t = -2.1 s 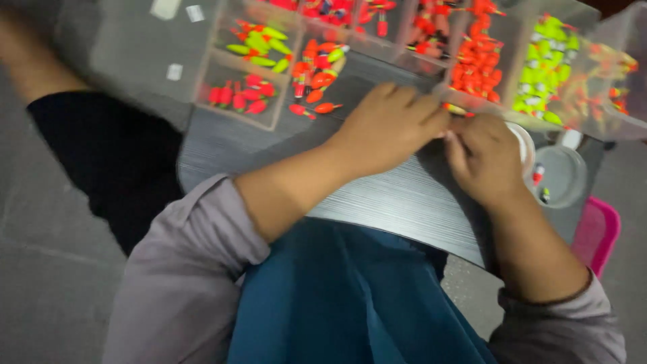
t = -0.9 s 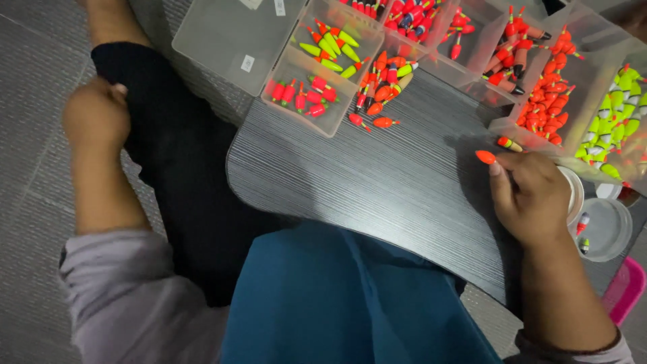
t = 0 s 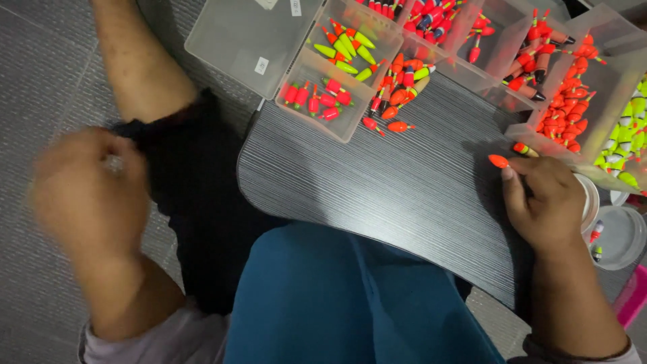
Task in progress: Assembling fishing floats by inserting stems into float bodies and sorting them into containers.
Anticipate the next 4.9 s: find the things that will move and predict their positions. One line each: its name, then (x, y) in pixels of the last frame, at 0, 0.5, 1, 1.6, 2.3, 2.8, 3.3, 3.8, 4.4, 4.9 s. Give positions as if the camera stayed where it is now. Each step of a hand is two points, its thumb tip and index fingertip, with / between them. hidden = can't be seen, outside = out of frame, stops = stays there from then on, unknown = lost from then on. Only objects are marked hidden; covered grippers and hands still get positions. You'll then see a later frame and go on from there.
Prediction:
orange fishing float: (498, 161) (495, 164) (508, 163) (524, 162) (593, 147) hidden hidden hidden hidden hidden
orange fishing float: (398, 126) (398, 126) (398, 126) (398, 126) (398, 126) (440, 139) (484, 154) (495, 170) (500, 170) (502, 169)
left hand: (116, 147)/(112, 156) (464, 221)/(470, 200) (521, 158)/(515, 141) (522, 160)/(529, 147) (506, 166)/(505, 155) (412, 127)/(418, 125) (475, 152)/(482, 150) (485, 179)/(494, 162) (496, 176)/(495, 173) (501, 173)/(497, 171)
right hand: (509, 169)/(510, 165) (500, 177)/(506, 169) (518, 162)/(520, 159) (522, 171)/(517, 163) (596, 159)/(595, 151) (549, 164)/(554, 156) (524, 182)/(535, 167) (510, 175)/(516, 168) stops

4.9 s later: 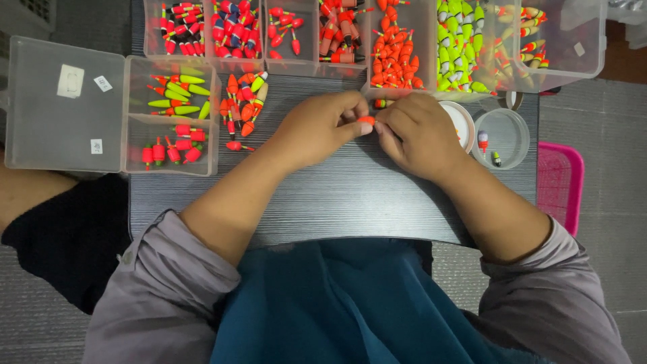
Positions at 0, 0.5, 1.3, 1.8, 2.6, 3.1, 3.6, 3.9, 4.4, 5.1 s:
cream float with striped orange tip: (261, 95) (261, 95) (261, 95) (261, 95) (261, 95) (303, 106) (349, 117) (377, 124) (373, 121) (379, 119)
left hand: (363, 126)/(364, 125) (363, 125)/(364, 120) (363, 123)/(363, 113) (365, 121)/(364, 112) (363, 119)/(365, 115) (264, 98)/(258, 86) (363, 140)/(363, 133) (362, 129)/(363, 130) (362, 119)/(360, 124) (369, 115)/(365, 115)
right hand: (376, 124)/(379, 118) (376, 120)/(379, 114) (378, 118)/(379, 113) (378, 119)/(379, 113) (379, 120)/(378, 113) (422, 78)/(431, 63) (371, 141)/(368, 128) (382, 124)/(379, 113) (381, 125)/(382, 112) (377, 128)/(385, 110)

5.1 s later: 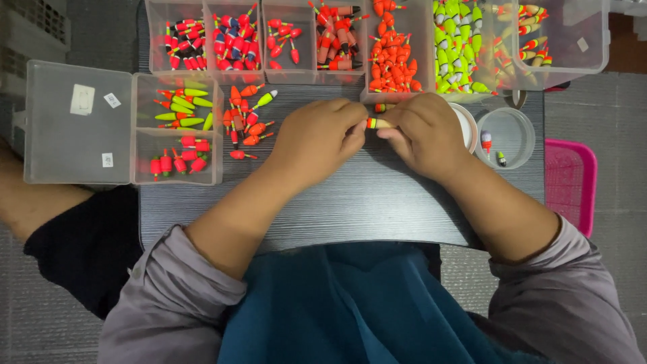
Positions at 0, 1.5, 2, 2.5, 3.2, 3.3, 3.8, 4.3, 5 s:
cream float with striped orange tip: (377, 123) (377, 123) (378, 122) (379, 118) (586, 10) (581, 8) hidden hidden hidden
neon yellow and white float: (267, 98) (267, 98) (267, 98) (267, 98) (269, 93) (275, 95) (387, 138) (396, 143) (376, 144)
left hand: (365, 120)/(362, 120) (362, 117)/(361, 121) (365, 117)/(363, 119) (359, 116)/(362, 112) (253, 110)/(249, 93) (256, 109)/(252, 93) (363, 145)/(366, 136) (360, 134)/(360, 133) (353, 127)/(358, 130)
right hand: (375, 132)/(383, 114) (377, 133)/(385, 118) (378, 130)/(382, 113) (381, 125)/(385, 109) (579, 21)/(595, 13) (577, 25)/(597, 10) (391, 133)/(394, 117) (372, 138)/(384, 126) (370, 134)/(372, 118)

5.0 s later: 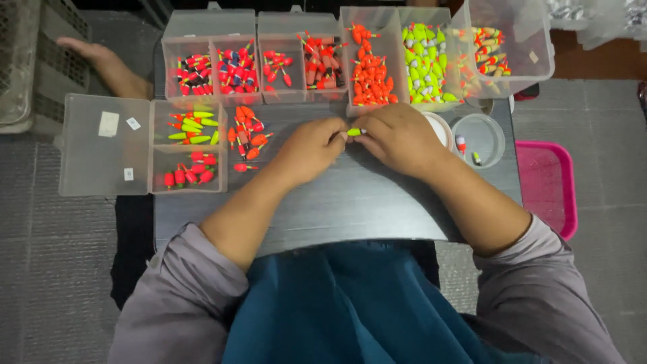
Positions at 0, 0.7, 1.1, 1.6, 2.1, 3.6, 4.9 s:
neon yellow and white float: (356, 131) (354, 128) (355, 130) (355, 131) (356, 130) (356, 133) (376, 116)
right hand: (356, 138)/(357, 124) (358, 136)/(361, 123) (356, 138)/(358, 121) (358, 137)/(361, 124) (358, 135)/(362, 124) (356, 139)/(363, 128) (376, 123)/(384, 110)

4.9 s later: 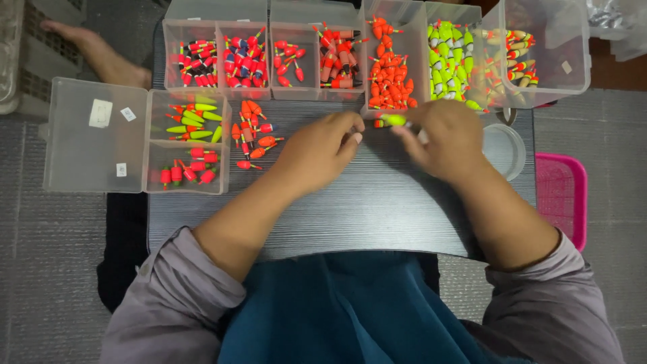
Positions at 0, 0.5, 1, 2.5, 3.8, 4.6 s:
red fishing float with thin stem: (245, 165) (245, 165) (245, 165) (284, 173) (278, 187) (276, 186)
left hand: (354, 138)/(359, 131) (359, 132)/(366, 127) (274, 215)/(290, 197) (184, 216)/(128, 186) (280, 183)/(279, 187) (271, 182)/(278, 188)
right hand: (394, 127)/(404, 113) (435, 91)/(449, 70) (390, 191)/(392, 181) (284, 182)/(285, 168) (288, 188)/(277, 183) (288, 184)/(282, 183)

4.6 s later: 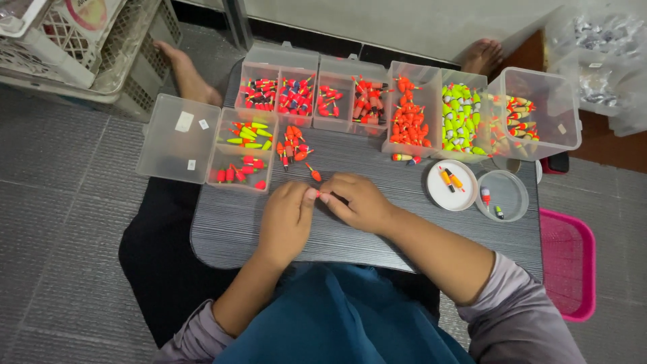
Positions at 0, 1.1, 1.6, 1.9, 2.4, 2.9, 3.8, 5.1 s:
left hand: (312, 188)/(314, 197) (315, 190)/(315, 200) (318, 191)/(318, 195) (316, 191)/(318, 196) (316, 191)/(316, 194) (317, 191)/(317, 190) (316, 192)/(315, 188) (322, 196)/(314, 185)

